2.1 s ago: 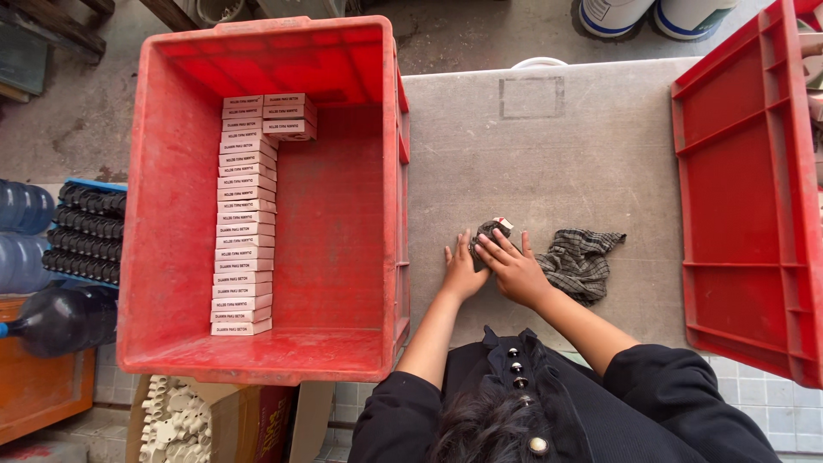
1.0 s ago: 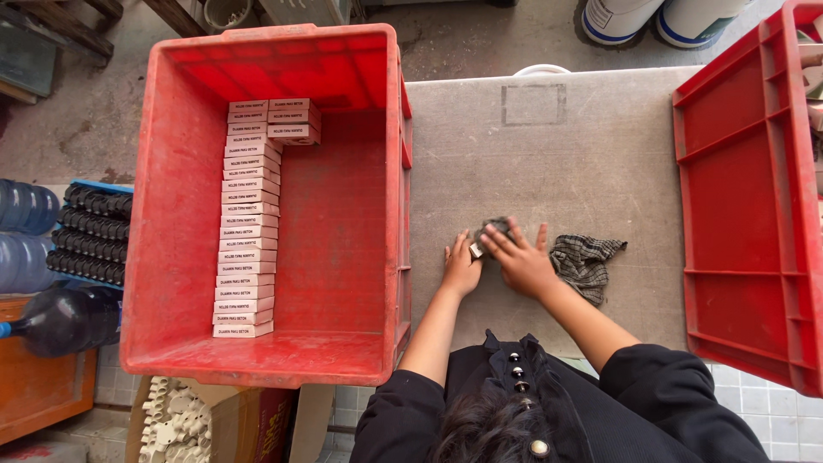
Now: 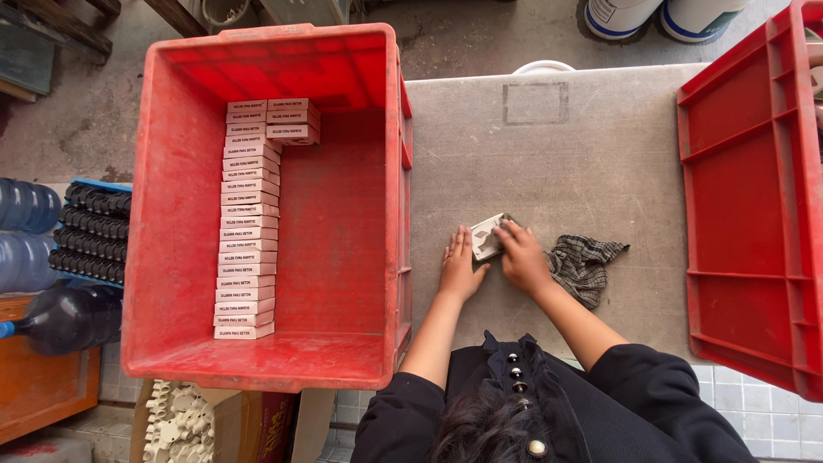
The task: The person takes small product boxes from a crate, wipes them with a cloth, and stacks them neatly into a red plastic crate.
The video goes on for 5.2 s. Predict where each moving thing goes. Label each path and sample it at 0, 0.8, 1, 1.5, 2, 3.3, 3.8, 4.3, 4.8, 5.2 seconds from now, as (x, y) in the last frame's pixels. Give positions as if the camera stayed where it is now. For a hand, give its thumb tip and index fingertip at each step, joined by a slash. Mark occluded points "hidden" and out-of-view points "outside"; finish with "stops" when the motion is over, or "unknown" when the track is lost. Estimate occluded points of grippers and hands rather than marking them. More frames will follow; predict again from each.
small white product box: (487, 238) (490, 240) (495, 238) (494, 243) (492, 245) (338, 223) (294, 160) (294, 144) stops
left hand: (488, 268)/(468, 228) (487, 265)/(470, 230) (482, 268)/(470, 229) (479, 270)/(471, 233) (482, 253)/(460, 239) (340, 235)/(303, 223) (297, 174)/(279, 163) (304, 159)/(276, 152) (306, 151)/(287, 150) (288, 131)/(285, 155)
right hand: (509, 250)/(493, 227) (508, 261)/(483, 224) (499, 276)/(471, 248) (566, 248)/(565, 238) (515, 228)/(525, 223) (375, 300)/(383, 233) (311, 166)/(315, 152) (315, 159)/(324, 143) (317, 164)/(325, 144) (313, 164)/(319, 140)

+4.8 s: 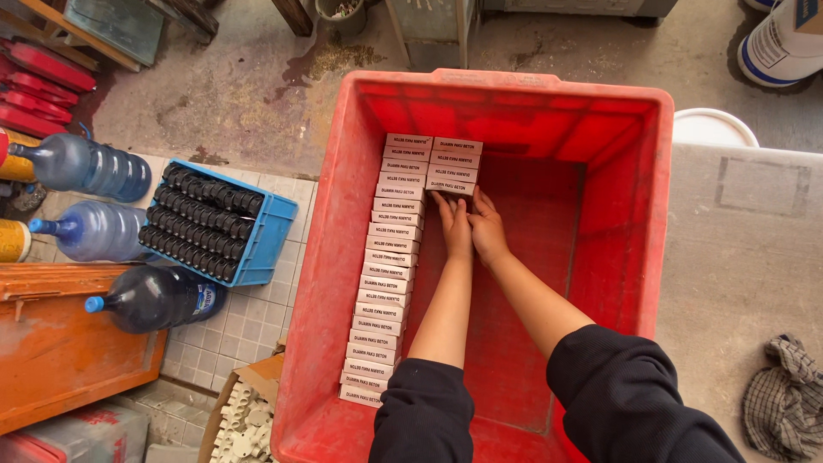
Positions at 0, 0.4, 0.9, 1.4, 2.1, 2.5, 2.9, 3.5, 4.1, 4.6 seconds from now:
small white product box: (450, 186) (451, 186) (453, 187) (455, 185) (466, 201) stops
small white product box: hidden hidden hidden hidden hidden outside outside outside outside (770, 388)
left hand: (462, 196)/(434, 188) (454, 175)/(432, 193) (455, 178)/(439, 192) (450, 174)/(440, 189) (555, 178)/(542, 164) outside outside unknown
right hand: (469, 210)/(478, 187) (467, 210)/(475, 184) (478, 225)/(487, 180) (468, 233)/(469, 184) (583, 250)/(596, 194) outside outside outside outside outside

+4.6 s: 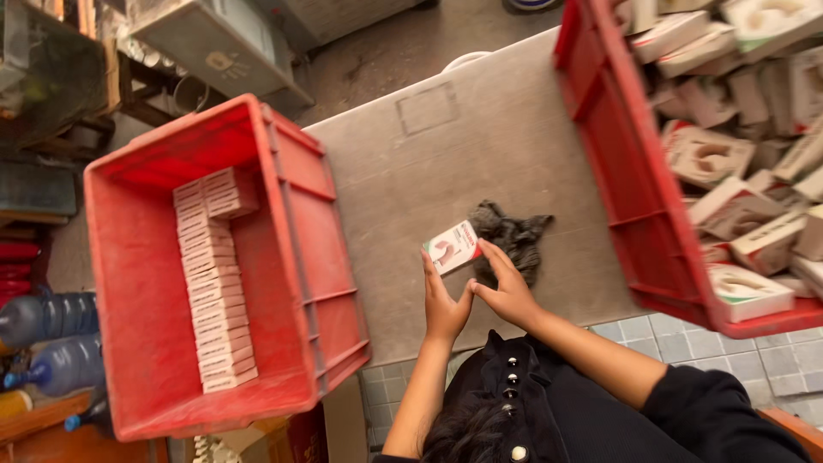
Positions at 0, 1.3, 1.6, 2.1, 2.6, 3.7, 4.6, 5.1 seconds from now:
small white product box: (453, 247) (457, 268) (462, 262) (457, 265) (455, 265) (451, 261) stops
dark checkered cloth: (511, 240) (502, 257) (503, 258) (500, 262) (500, 259) (506, 254) stops
left hand: (476, 282)/(423, 252) (444, 326)/(432, 288) (453, 299)/(439, 262) (450, 296)/(434, 260) (449, 300)/(425, 261) (446, 288)/(431, 268) (442, 284)/(430, 257) (438, 296)/(429, 258)
right hand: (471, 287)/(477, 242) (459, 286)/(444, 270) (455, 296)/(447, 289) (453, 307)/(431, 295) (460, 294)/(429, 275) (454, 286)/(425, 261) (463, 296)/(436, 269) (466, 292)/(436, 271)

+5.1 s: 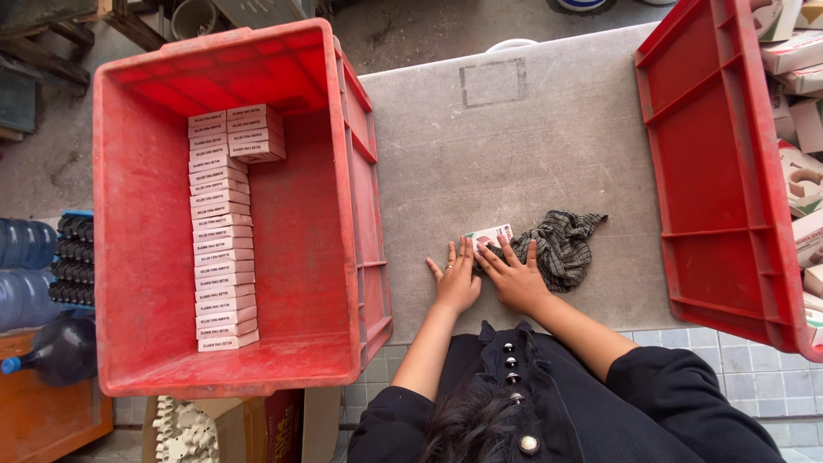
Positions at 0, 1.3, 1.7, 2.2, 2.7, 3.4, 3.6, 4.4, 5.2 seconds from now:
left hand: (475, 280)/(470, 239) (480, 278)/(474, 239) (489, 277)/(474, 240) (484, 273)/(474, 240) (478, 256)/(475, 243) (479, 254)/(469, 230) (478, 253)/(452, 222) (480, 252)/(457, 220) (463, 246)/(437, 221)
right hand: (505, 280)/(477, 253) (509, 278)/(480, 253) (492, 272)/(477, 233) (506, 275)/(486, 247) (528, 256)/(515, 223) (512, 254)/(497, 218) (497, 261)/(480, 225) (505, 256)/(488, 222) (554, 224)/(542, 209)

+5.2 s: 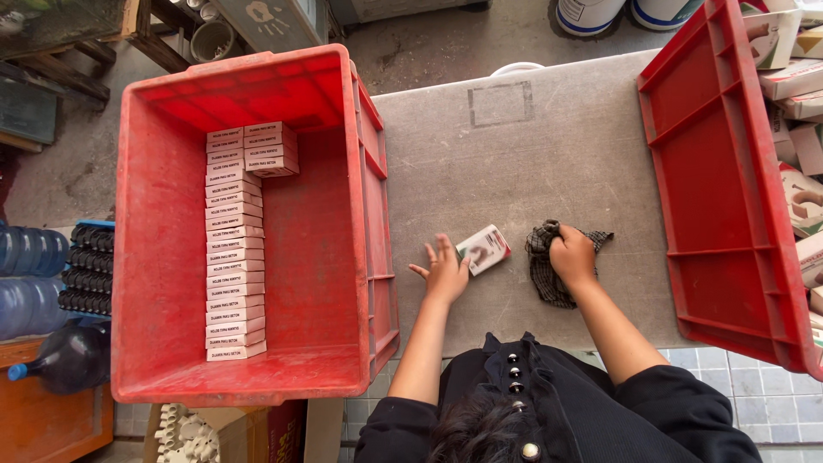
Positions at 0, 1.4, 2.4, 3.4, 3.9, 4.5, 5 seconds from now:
small white product box: (482, 250) (484, 244) (482, 242) (484, 242) (484, 243) (476, 240) (482, 232)
dark checkered cloth: (556, 262) (567, 254) (572, 251) (569, 259) (575, 255) (572, 261) (568, 261)
left hand: (470, 260)/(445, 235) (477, 272)/(453, 235) (479, 269)/(454, 236) (481, 267)/(456, 236) (477, 254)/(460, 238) (463, 244)/(456, 224) (463, 254)/(451, 217)
right hand: (560, 240)/(548, 226) (502, 279)/(474, 256) (515, 276)/(483, 253) (499, 271)/(481, 237) (522, 256)/(498, 231) (498, 252)/(474, 227) (491, 257)/(461, 239)

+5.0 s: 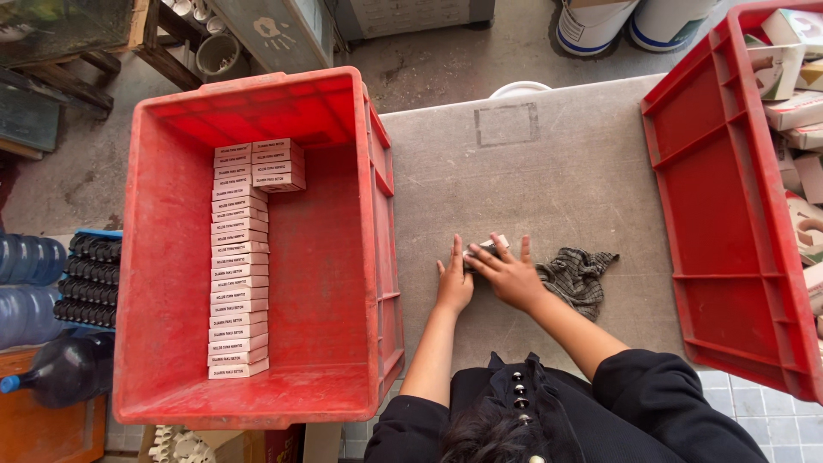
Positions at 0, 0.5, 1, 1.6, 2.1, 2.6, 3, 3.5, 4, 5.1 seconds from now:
small white product box: (486, 250) (485, 248) (487, 247) (483, 255) (479, 254) (477, 255) (479, 266) (478, 270) (482, 258) (271, 222)
dark checkered cloth: (574, 280) (574, 279) (571, 282) (563, 274) (571, 276) (567, 282) (575, 270) (571, 263) stops
left hand: (468, 271)/(456, 235) (474, 268)/(456, 234) (475, 267)/(464, 238) (468, 262)/(454, 245) (474, 279)/(449, 248) (473, 281)/(450, 249) (480, 291)/(450, 260) (448, 289)/(422, 282) (481, 286)/(447, 255) (267, 229)/(251, 222)
right hand: (496, 275)/(466, 257) (501, 265)/(477, 240) (490, 271)/(470, 240) (546, 238)/(537, 214) (502, 286)/(471, 268) (480, 284)/(459, 261) (536, 275)/(528, 253) (506, 253)/(515, 239) (501, 265)/(505, 242) (265, 240)/(287, 213)

